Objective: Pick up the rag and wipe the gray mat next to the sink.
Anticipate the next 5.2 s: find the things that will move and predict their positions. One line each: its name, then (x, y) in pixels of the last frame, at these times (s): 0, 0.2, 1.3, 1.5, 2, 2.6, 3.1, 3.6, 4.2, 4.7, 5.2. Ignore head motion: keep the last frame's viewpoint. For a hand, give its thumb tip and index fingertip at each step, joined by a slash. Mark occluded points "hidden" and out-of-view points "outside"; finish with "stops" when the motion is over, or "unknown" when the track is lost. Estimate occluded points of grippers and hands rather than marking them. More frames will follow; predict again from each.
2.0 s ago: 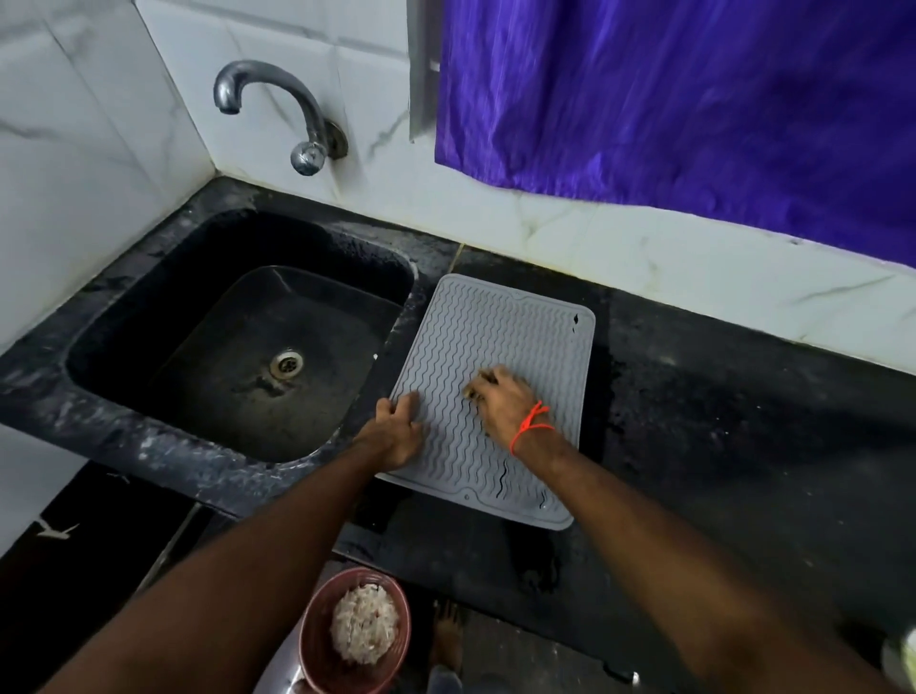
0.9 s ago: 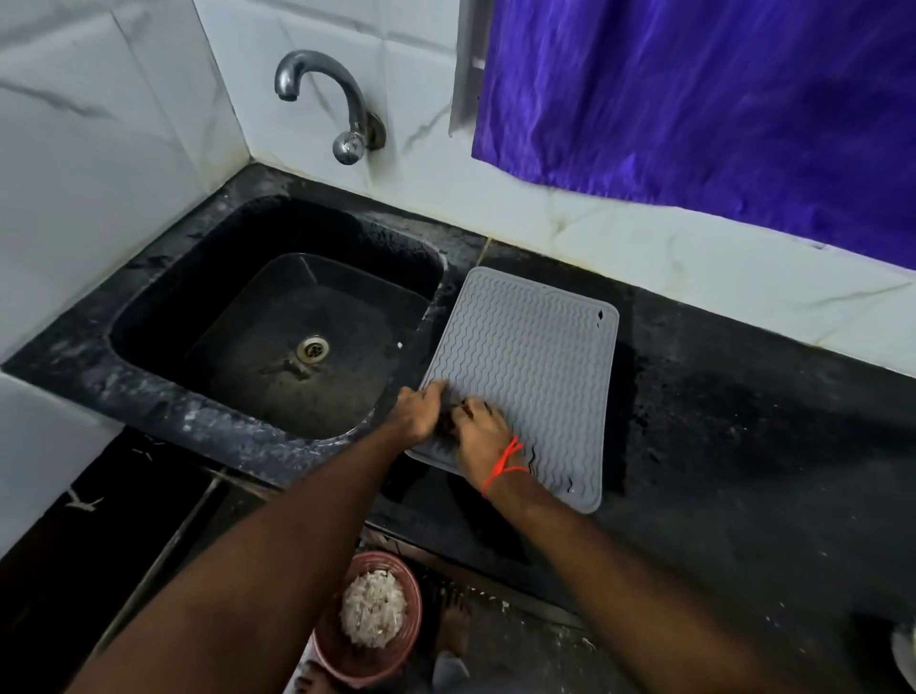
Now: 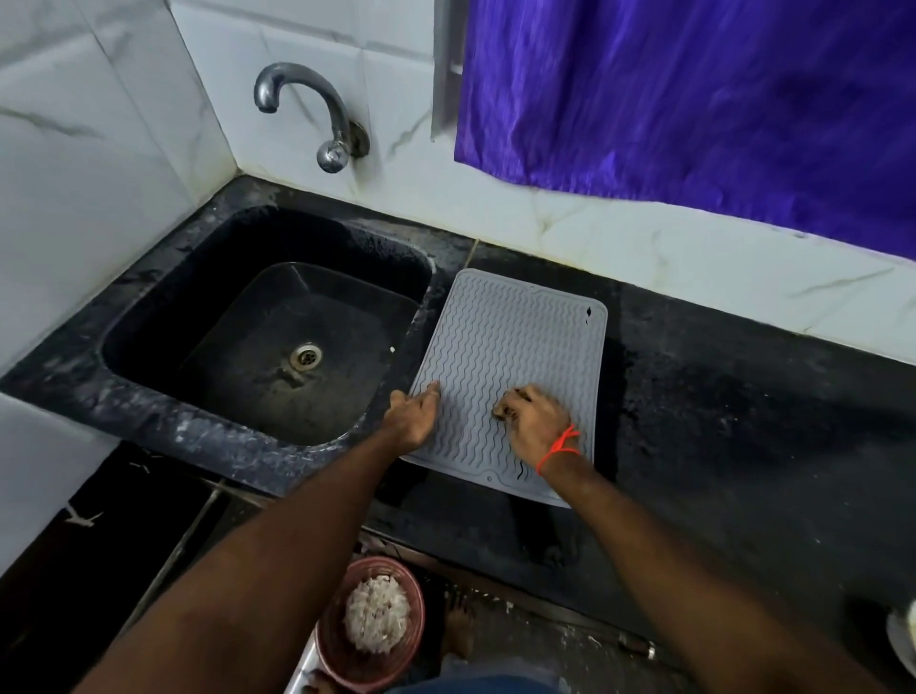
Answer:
dark brown patterned rag: (505, 408) (497, 453) (520, 467) (537, 493) (521, 467) (544, 433) (536, 549) (526, 506) (543, 417) (549, 462) (527, 448)
left hand: (436, 386)/(428, 388) (435, 393)/(430, 381) (490, 422)/(489, 383) (491, 421)/(490, 382) (491, 422)/(491, 383) (492, 421)/(489, 381) (491, 422)/(490, 383) (491, 422)/(491, 384) (515, 486)/(488, 405) (511, 490)/(487, 406) (490, 442)/(488, 400)
right hand: (518, 425)/(499, 412) (507, 462)/(493, 454) (533, 485)/(516, 470) (531, 483)/(518, 477) (538, 486)/(525, 468) (552, 430)/(540, 426) (527, 535)/(514, 532) (528, 492)/(518, 489) (544, 421)/(540, 400) (533, 456)/(524, 447) (529, 449)/(514, 443)

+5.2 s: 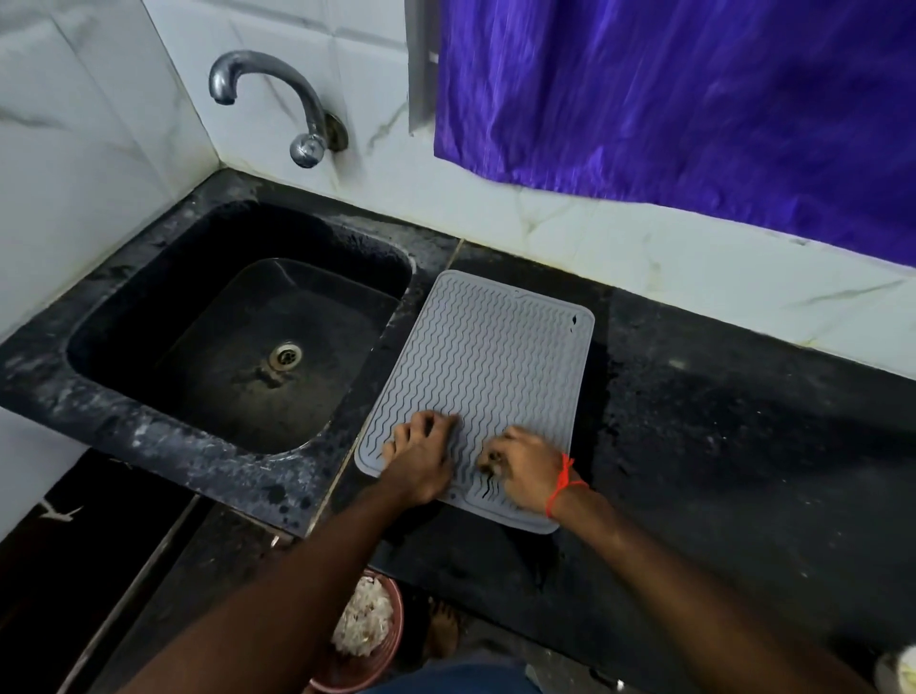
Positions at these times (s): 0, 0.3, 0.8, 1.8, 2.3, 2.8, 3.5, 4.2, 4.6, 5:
dark brown patterned rag: (495, 462) (543, 407) (518, 318) (479, 498) (504, 287) (475, 362) (517, 436) (524, 384) (552, 292) (517, 347)
left hand: (457, 455)/(458, 410) (504, 469)/(465, 397) (502, 485)/(467, 405) (429, 443)/(450, 394) (403, 427)/(404, 381) (403, 441)/(403, 385) (499, 491)/(425, 415) (496, 520)/(429, 423) stops
right hand: (496, 464)/(483, 456) (532, 389)/(525, 381) (527, 331)/(516, 312) (485, 500)/(466, 493) (511, 291)/(503, 280) (480, 372)/(467, 363) (520, 436)/(499, 416) (546, 395)/(526, 393) (551, 298)/(547, 288) (520, 358)/(513, 346)

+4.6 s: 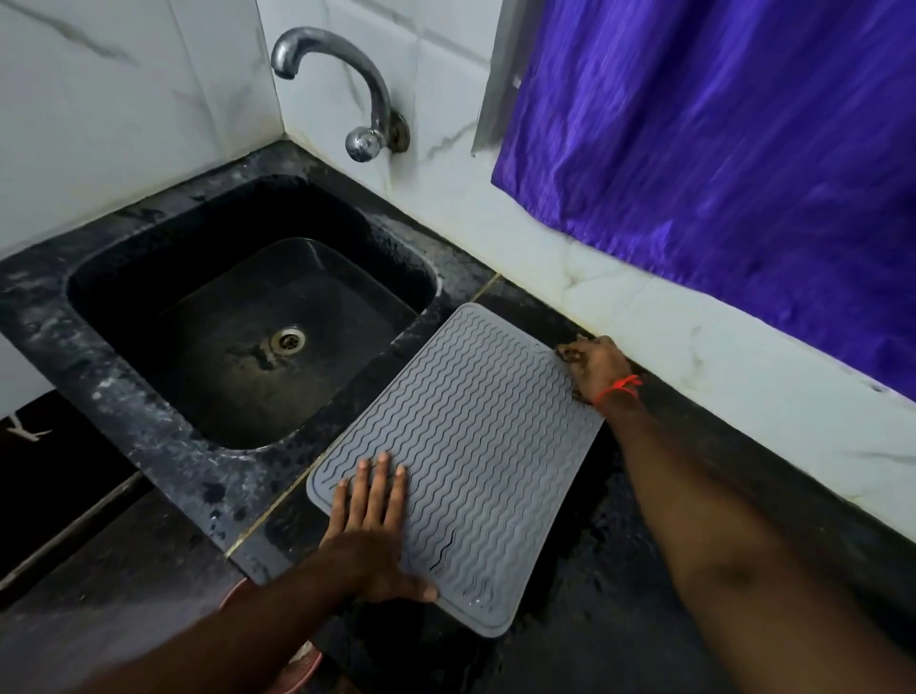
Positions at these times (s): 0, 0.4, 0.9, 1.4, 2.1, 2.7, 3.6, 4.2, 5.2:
dark brown patterned rag: (575, 358) (520, 408) (437, 587) (481, 544) (550, 519) (582, 385) (542, 438) (477, 575) (588, 391)
left hand: (438, 601)/(399, 466) (439, 599)/(397, 462) (399, 594)/(392, 467) (432, 548)/(409, 461) (453, 546)/(424, 462) (463, 576)/(444, 479) (456, 553)/(443, 477) (441, 544)/(442, 477) (429, 515)/(446, 468)
right hand: (572, 365)/(571, 352) (519, 422)/(516, 405) (436, 602)/(414, 588) (490, 589)/(475, 548) (547, 504)/(543, 481) (589, 396)/(574, 375) (545, 458)/(531, 434) (470, 606)/(456, 568) (601, 409)/(586, 384)

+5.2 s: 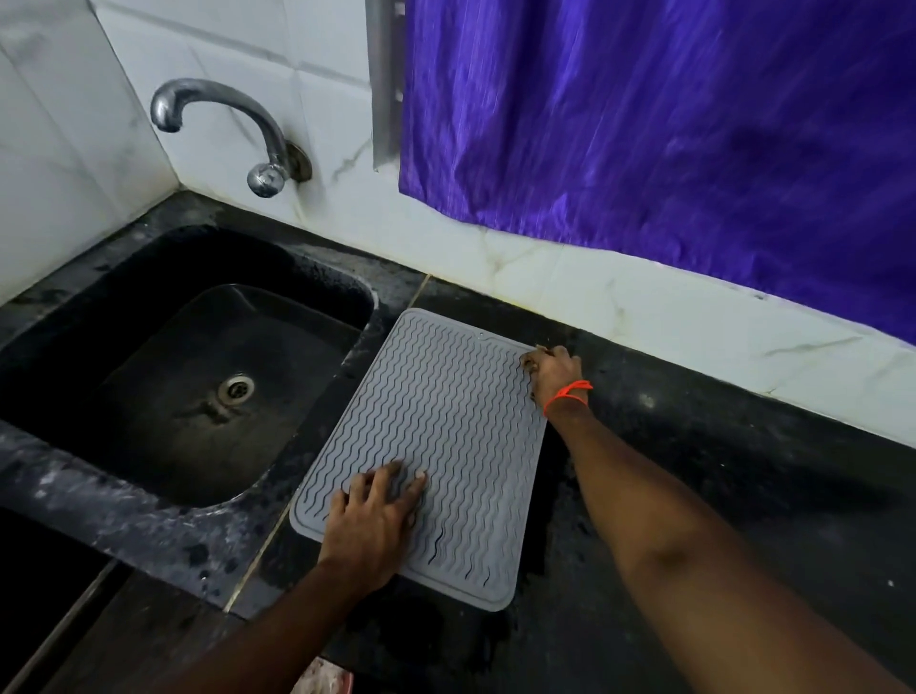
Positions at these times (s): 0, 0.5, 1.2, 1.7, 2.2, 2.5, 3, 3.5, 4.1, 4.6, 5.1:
dark brown patterned rag: (534, 362) (522, 417) (477, 604) (495, 603) (498, 602) (473, 588) (506, 612) (476, 577) (314, 523) (382, 533) (368, 466)
left hand: (417, 513)/(422, 466) (415, 521)/(423, 466) (408, 523)/(421, 471) (407, 527)/(420, 473) (400, 536)/(417, 481) (380, 513)/(411, 483) (361, 515)/(399, 478) (312, 506)/(327, 479) (300, 505)/(318, 484) (300, 496)/(315, 485) (298, 508)/(265, 454)
right hand: (549, 375)/(531, 356) (532, 433)/(516, 410) (489, 649)/(471, 594) (510, 638)/(488, 587) (521, 640)/(487, 602) (491, 608)/(456, 583) (534, 641)/(492, 611) (482, 579)/(455, 574) (322, 534)/(311, 517) (382, 566)/(359, 557) (372, 463)/(349, 447)

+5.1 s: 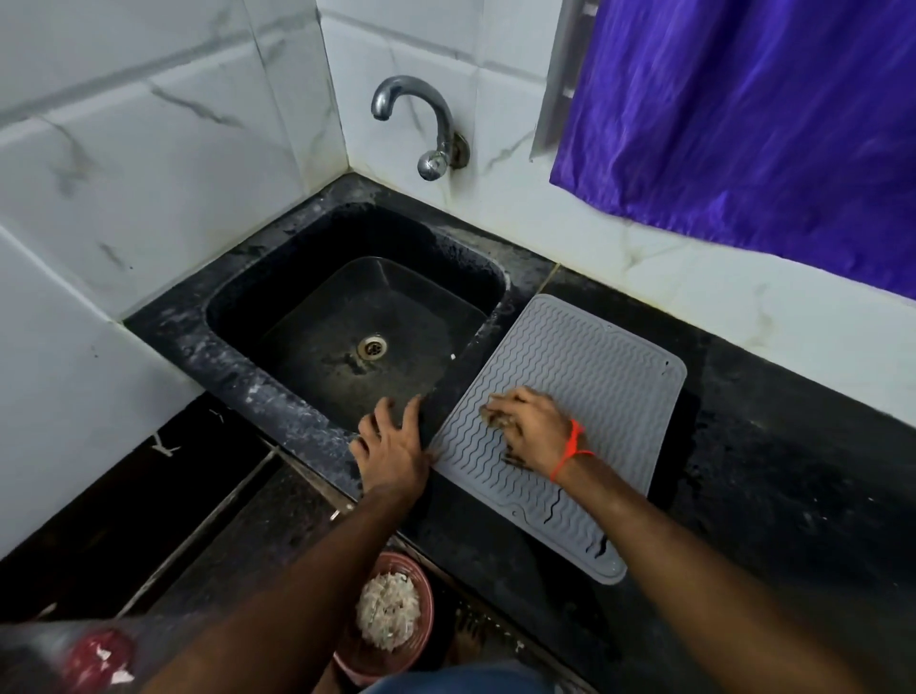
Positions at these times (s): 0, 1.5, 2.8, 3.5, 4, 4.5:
dark brown patterned rag: (502, 424) (551, 318) (565, 311) (487, 453) (596, 333) (522, 402)
left hand: (438, 449)/(416, 399) (458, 456)/(464, 430) (450, 429)/(452, 417) (444, 430)/(447, 424) (449, 442)/(453, 435) (449, 439)/(450, 433)
right hand: (507, 421)/(487, 405) (556, 301)/(544, 292) (572, 303)/(555, 295) (473, 525)/(471, 501) (599, 324)/(592, 314) (528, 413)/(516, 397)

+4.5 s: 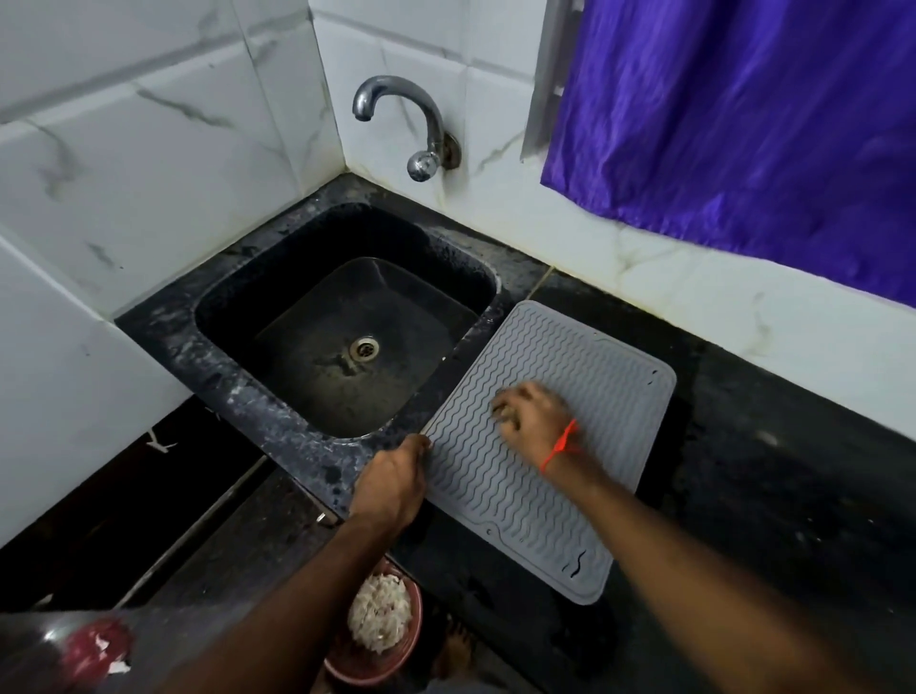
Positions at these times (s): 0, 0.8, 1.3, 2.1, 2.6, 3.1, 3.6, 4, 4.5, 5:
dark brown patterned rag: (504, 409) (587, 335) (527, 430) (597, 345) (529, 521) (656, 351) (576, 445) (574, 533) (646, 375) (612, 459)
left hand: (423, 447)/(427, 440) (427, 454)/(432, 446) (425, 457)/(431, 443) (426, 459)/(434, 446) (430, 464)/(436, 456) (447, 471)/(450, 452) (445, 478)/(445, 459) (449, 475)/(451, 461) (438, 483)/(444, 460) (437, 491)/(440, 472)
right hand: (508, 421)/(498, 405) (594, 346)/(583, 329) (531, 444)/(519, 427) (601, 356)/(597, 336) (513, 558)/(494, 531) (658, 356)/(652, 342) (572, 457)/(567, 434) (579, 508)/(553, 500) (654, 384)/(647, 362) (612, 466)/(607, 451)

